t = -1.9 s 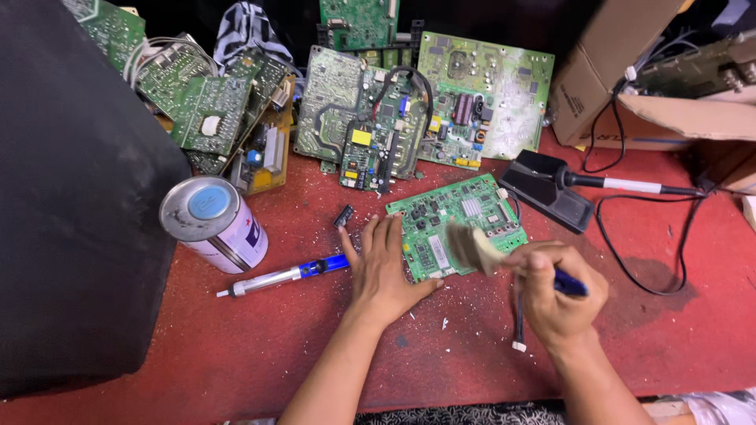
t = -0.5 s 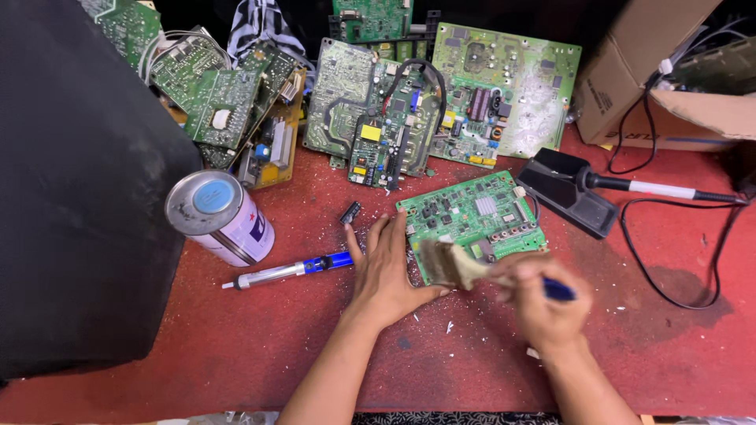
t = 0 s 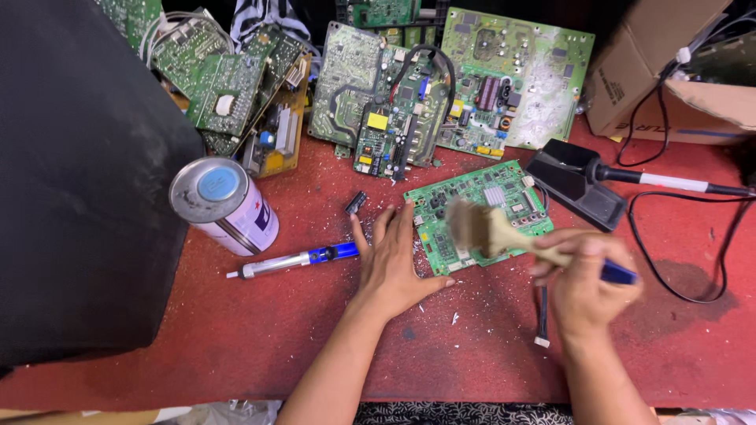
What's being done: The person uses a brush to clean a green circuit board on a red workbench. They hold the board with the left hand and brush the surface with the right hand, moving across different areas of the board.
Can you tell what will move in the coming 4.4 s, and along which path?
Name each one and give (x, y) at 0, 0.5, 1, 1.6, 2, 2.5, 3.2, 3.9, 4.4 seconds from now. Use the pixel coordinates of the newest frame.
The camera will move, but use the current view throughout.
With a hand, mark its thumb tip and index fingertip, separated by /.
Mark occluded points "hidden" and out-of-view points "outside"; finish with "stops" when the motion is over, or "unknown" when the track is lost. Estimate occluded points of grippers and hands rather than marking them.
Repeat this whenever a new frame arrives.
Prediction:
paintbrush with cream and blue handle: (529, 244) (500, 253) (477, 236) (518, 245) (551, 220) (521, 229) (537, 204) (567, 194) (546, 205)
left hand: (450, 285)/(408, 202) (451, 282)/(406, 200) (452, 282)/(409, 201) (447, 281)/(420, 203) (446, 284)/(424, 204) (439, 282)/(422, 203) (446, 284)/(421, 206) (429, 286)/(422, 207) (441, 285)/(418, 206)
right hand: (592, 235)/(563, 253) (522, 234)/(505, 257) (496, 228)/(484, 240) (539, 233)/(523, 250) (581, 213)/(562, 227) (554, 202)/(538, 219) (559, 187)/(546, 201) (620, 184)/(590, 195) (577, 196)/(565, 202)

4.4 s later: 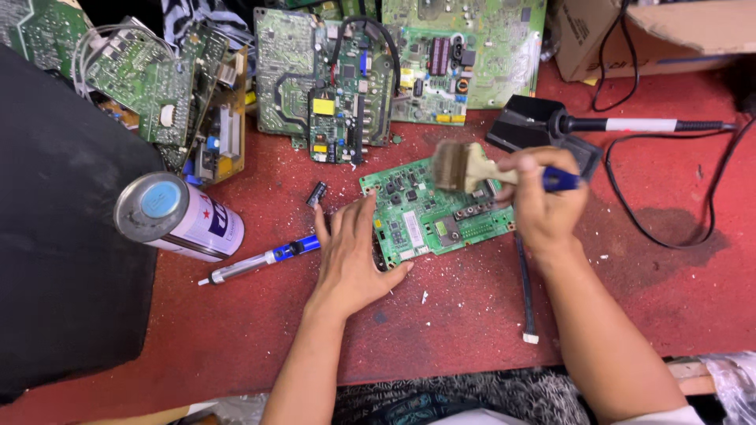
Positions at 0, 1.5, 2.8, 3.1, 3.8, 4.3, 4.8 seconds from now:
paintbrush with cream and blue handle: (499, 174) (437, 209) (416, 191) (458, 172) (513, 154) (519, 179) (533, 166)
left hand: (407, 267)/(372, 192) (411, 272)/(356, 183) (413, 272)/(348, 180) (413, 270)/(352, 179) (412, 270)/(356, 181) (414, 269)/(360, 181) (412, 268)/(364, 182)
right hand: (527, 161)/(518, 168) (462, 189)/(457, 200) (427, 173)/(426, 187) (482, 142)/(470, 161) (529, 131)/(514, 145) (535, 146)/(523, 166) (557, 147)/(544, 160)

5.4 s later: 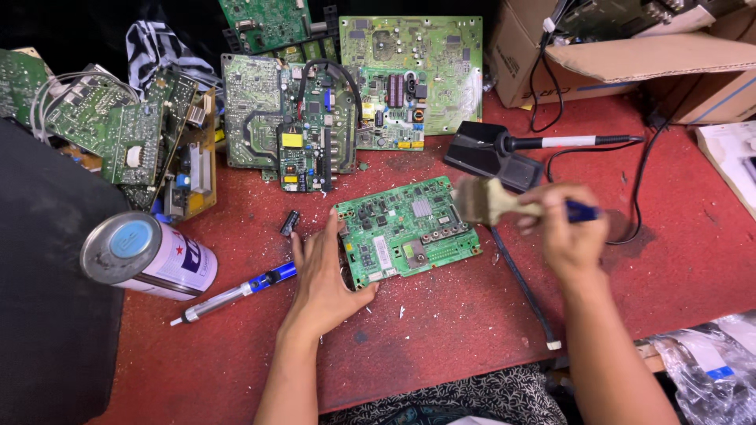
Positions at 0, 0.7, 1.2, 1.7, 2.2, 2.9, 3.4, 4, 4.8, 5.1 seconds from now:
paintbrush with cream and blue handle: (517, 207) (482, 169) (465, 176) (472, 173) (459, 181) (471, 177) (460, 175) (481, 185) (505, 231) (522, 236)
left hand: (374, 290)/(332, 209) (377, 289)/(336, 211) (379, 288)/(338, 214) (379, 290)/(338, 216) (380, 290)/(340, 217) (380, 290)/(343, 219) (379, 290)/(342, 219) (378, 290)/(342, 217) (385, 287)/(348, 219) (385, 285)/(348, 218)
right hand: (551, 191)/(539, 201) (488, 165)/(488, 171) (466, 172)/(468, 176) (480, 165)/(476, 172) (467, 172)/(469, 177) (484, 155)/(479, 168) (468, 163)/(466, 173) (501, 169)/(494, 180) (549, 222)/(545, 225) (572, 228)/(559, 236)

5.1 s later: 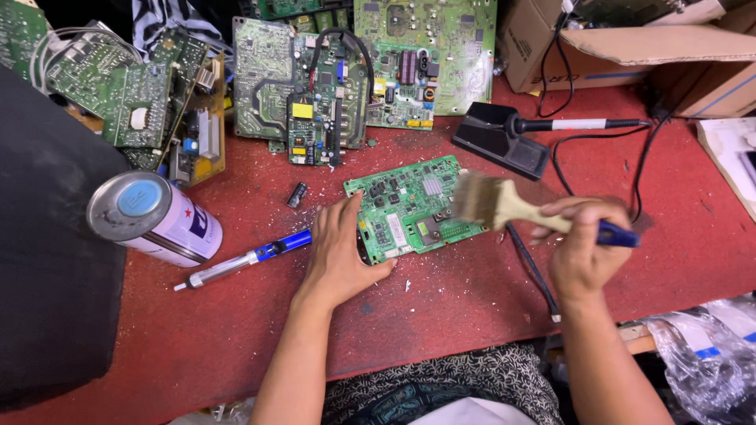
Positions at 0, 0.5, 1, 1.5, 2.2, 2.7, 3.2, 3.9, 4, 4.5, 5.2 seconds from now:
paintbrush with cream and blue handle: (534, 215) (549, 221) (526, 233) (541, 230) (506, 230) (517, 233) (535, 229) (516, 195) (505, 198) (518, 201) (538, 193)
green circuit board with black cable: (416, 209) (417, 209) (415, 209) (413, 209) (412, 208) (411, 209) (413, 208) (420, 190) stops
left hand: (393, 262)/(359, 193) (392, 261)/(350, 189) (386, 259)/(343, 186) (387, 260)/(345, 186) (389, 261)/(346, 188) (387, 262)/(350, 190) (389, 263)/(351, 190) (390, 249)/(368, 188) (387, 249)/(372, 190) stops
right hand: (586, 207)/(571, 216) (592, 234)/(584, 221) (567, 249)/(561, 246) (567, 233)/(570, 240) (536, 233)/(537, 240) (549, 240)/(548, 243) (565, 233)/(565, 239) (550, 183)/(550, 191) (524, 187)/(525, 197) (545, 192)/(543, 197) (566, 185)/(564, 193)

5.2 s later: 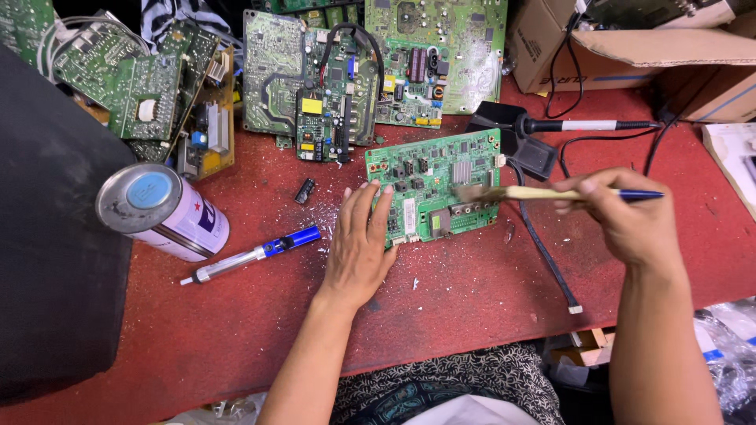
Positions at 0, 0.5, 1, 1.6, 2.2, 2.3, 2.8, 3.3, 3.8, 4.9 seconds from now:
paintbrush with cream and blue handle: (550, 194) (568, 194) (583, 197) (595, 192) (595, 204) (561, 207) (571, 204) (541, 194) (528, 194) (476, 246)
left hand: (398, 244)/(388, 190) (400, 246)/(386, 188) (400, 247)/(386, 188) (400, 246)/(390, 194) (392, 232)/(398, 197) (391, 232)/(398, 198) (395, 240)/(395, 192) (397, 239)/(395, 191) (399, 242)/(392, 189) (400, 249)/(367, 179)
right hand: (579, 186)/(577, 193) (604, 188)/(600, 196) (616, 185)/(614, 195) (641, 186)/(643, 192) (649, 199)/(641, 210) (608, 202)/(611, 211) (618, 199)/(613, 206) (567, 181)/(567, 193) (550, 185)/(550, 195) (491, 236)/(490, 252)

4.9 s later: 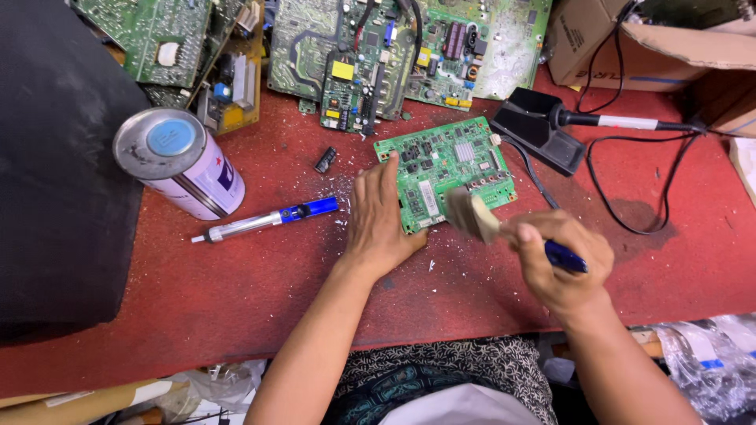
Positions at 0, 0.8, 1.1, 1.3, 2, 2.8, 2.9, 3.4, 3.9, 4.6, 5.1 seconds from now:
paintbrush with cream and blue handle: (506, 231) (531, 208) (565, 206) (565, 221) (544, 230) (527, 251) (528, 247) (540, 238) (582, 210) (570, 209) (544, 220)
left hand: (417, 230)/(393, 152) (427, 231)/(388, 156) (426, 234)/(397, 156) (425, 232)/(395, 157) (427, 233)/(391, 156) (429, 239)/(393, 158) (427, 240)/(393, 159) (426, 240)/(392, 159) (427, 239)/(392, 158) (428, 243)/(398, 160) (433, 242)/(409, 160)
right hand: (524, 223)/(519, 240) (565, 186)/(544, 200) (626, 199)/(609, 209) (623, 220)/(612, 228) (576, 231)/(568, 240) (558, 273)/(554, 270) (552, 270)/(548, 264) (568, 261)/(562, 259) (610, 217)/(606, 227) (609, 209)/(589, 228) (582, 220)/(572, 233)

